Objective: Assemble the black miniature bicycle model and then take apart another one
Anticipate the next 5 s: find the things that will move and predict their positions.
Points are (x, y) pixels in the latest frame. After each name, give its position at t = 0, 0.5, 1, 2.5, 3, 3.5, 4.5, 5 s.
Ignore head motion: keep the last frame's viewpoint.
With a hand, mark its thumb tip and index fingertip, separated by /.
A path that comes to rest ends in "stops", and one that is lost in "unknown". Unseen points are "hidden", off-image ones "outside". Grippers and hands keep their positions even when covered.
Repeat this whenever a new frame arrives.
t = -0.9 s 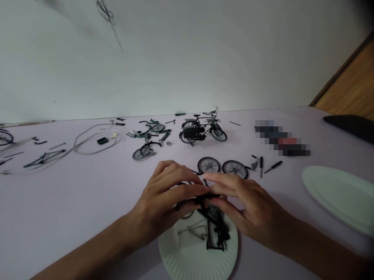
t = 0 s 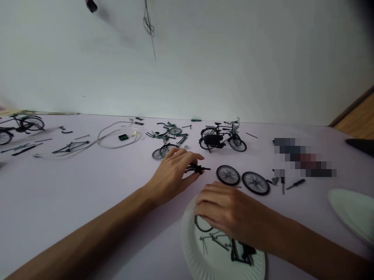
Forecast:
black miniature bicycle frame with fork: (196, 169) (210, 180) (221, 189) (224, 190) (225, 191) (226, 193) (222, 186) (223, 189)
small silver headlight: hidden (241, 184) (242, 191) (244, 193) (245, 194) (246, 196) (237, 190) (239, 194)
left hand: (199, 170)/(203, 162) (214, 181)/(219, 178) (221, 196)/(227, 187) (217, 194)/(223, 192) (221, 197)/(224, 193) (221, 200)/(226, 194) (221, 193)/(227, 186) (225, 199)/(228, 191)
right hand: (206, 211)/(200, 218) (241, 187)/(238, 185) (240, 195)/(236, 190) (240, 197)/(241, 193) (241, 197)/(244, 195) (244, 198)/(248, 198) (241, 190)/(241, 190) (241, 195)/(244, 197)

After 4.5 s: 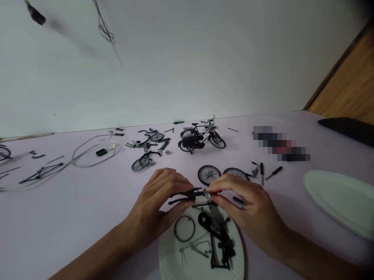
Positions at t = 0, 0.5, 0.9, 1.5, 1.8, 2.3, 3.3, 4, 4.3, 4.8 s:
black miniature bicycle frame with fork: (192, 194) (192, 197) (193, 199) (194, 188) (195, 179) (199, 184) (207, 190) (222, 174) (223, 175) (223, 179)
small silver headlight: (207, 195) (208, 200) (207, 204) (207, 194) hidden hidden hidden hidden hidden hidden
left hand: (191, 201)/(194, 194) (194, 207)/(196, 199) (194, 210)/(197, 200) (189, 201)/(195, 197) (193, 205)/(201, 202) (178, 193)/(189, 164) (186, 199)/(182, 198) (192, 219)/(192, 217) (189, 218)/(193, 226) (184, 208)/(193, 214)
right hand: (212, 194)/(210, 195) (212, 199)/(212, 202) (213, 201)/(212, 206) (211, 194)/(206, 189) (207, 200)/(206, 193) (220, 204)/(213, 199) (228, 183)/(230, 161) (231, 170)/(231, 174) (229, 170)/(230, 173) (228, 169)/(232, 176)

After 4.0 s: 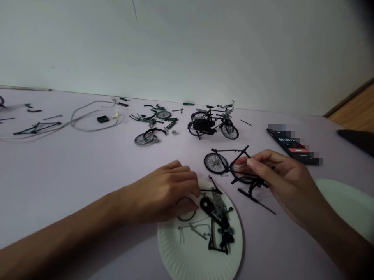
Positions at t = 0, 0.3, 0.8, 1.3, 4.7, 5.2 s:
black miniature bicycle frame with fork: (235, 164) (236, 165) (235, 169) (237, 170) (230, 171) (230, 172)
left hand: (197, 202)/(197, 200) (195, 200)/(196, 208) (190, 190)/(198, 197) (182, 186)/(206, 190) unknown
right hand: (248, 162)/(246, 166) (246, 161)/(244, 164) (245, 160)/(246, 167) (239, 166)/(242, 170) (234, 169)/(236, 166) (234, 169)/(236, 167)

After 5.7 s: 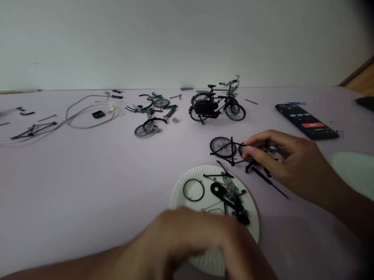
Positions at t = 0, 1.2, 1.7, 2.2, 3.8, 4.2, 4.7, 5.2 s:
black miniature bicycle frame with fork: (241, 155) (277, 170) (283, 174) (295, 184) outside outside (320, 239) (309, 246)
black V-shaped frame stay: (222, 173) (222, 173) (222, 173) (231, 181) hidden hidden (180, 141) (198, 155)
right hand: (247, 149)/(247, 146) (270, 151)/(259, 145) (274, 154)/(257, 148) (279, 164)/(267, 162) outside outside/(358, 176) (285, 219)/(267, 208) (277, 228)/(274, 223)

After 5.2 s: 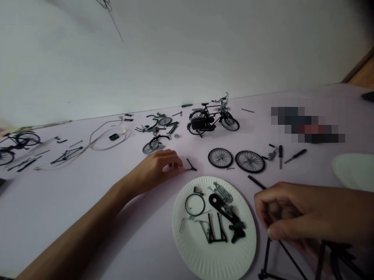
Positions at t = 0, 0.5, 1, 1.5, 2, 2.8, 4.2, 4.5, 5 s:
black miniature bicycle frame with fork: (301, 253) (302, 259) (295, 239) (292, 234) (258, 198) (246, 204) (246, 208) (247, 209) (250, 209)
curved black mudguard: (163, 136) (162, 136) (168, 140) (185, 160) (184, 163) (211, 191) (220, 197) stops
left hand: (182, 167)/(182, 167) (155, 140)/(151, 141) (160, 140)/(162, 137) (181, 153)/(185, 153) (183, 154)/(187, 156) (216, 195)/(217, 189) (222, 199)/(227, 197) (222, 203)/(228, 196) (220, 203)/(225, 192)
right hand: (268, 234)/(270, 231) (263, 232)/(266, 229) (262, 215)/(259, 216) (264, 218)/(256, 211) (245, 181)/(230, 173) (231, 182)/(217, 172) (228, 186)/(218, 181) (230, 186)/(220, 179) (230, 185)/(221, 178)

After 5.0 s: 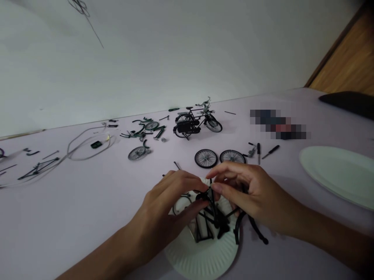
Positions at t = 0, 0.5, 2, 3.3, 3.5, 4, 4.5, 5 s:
black miniature bicycle frame with fork: (230, 205) (231, 206) (249, 160) (240, 199) (241, 198) (245, 210) (248, 209) (305, 228)
curved black mudguard: (202, 195) (203, 196) (225, 144) (209, 196) (207, 192) (213, 199) (219, 196) (261, 213)
left hand: (204, 203)/(207, 191) (203, 203)/(209, 191) (215, 195)/(220, 193) (201, 192)/(214, 192) (209, 196)/(220, 193) (218, 198)/(222, 196) (223, 197)/(222, 178) (182, 252)/(188, 191)
right hand: (213, 184)/(204, 178) (214, 187)/(203, 177) (236, 156)/(240, 145) (221, 210)/(216, 199) (223, 209)/(217, 199) (222, 201)/(219, 200) (225, 195)/(226, 196) (270, 210)/(265, 204)

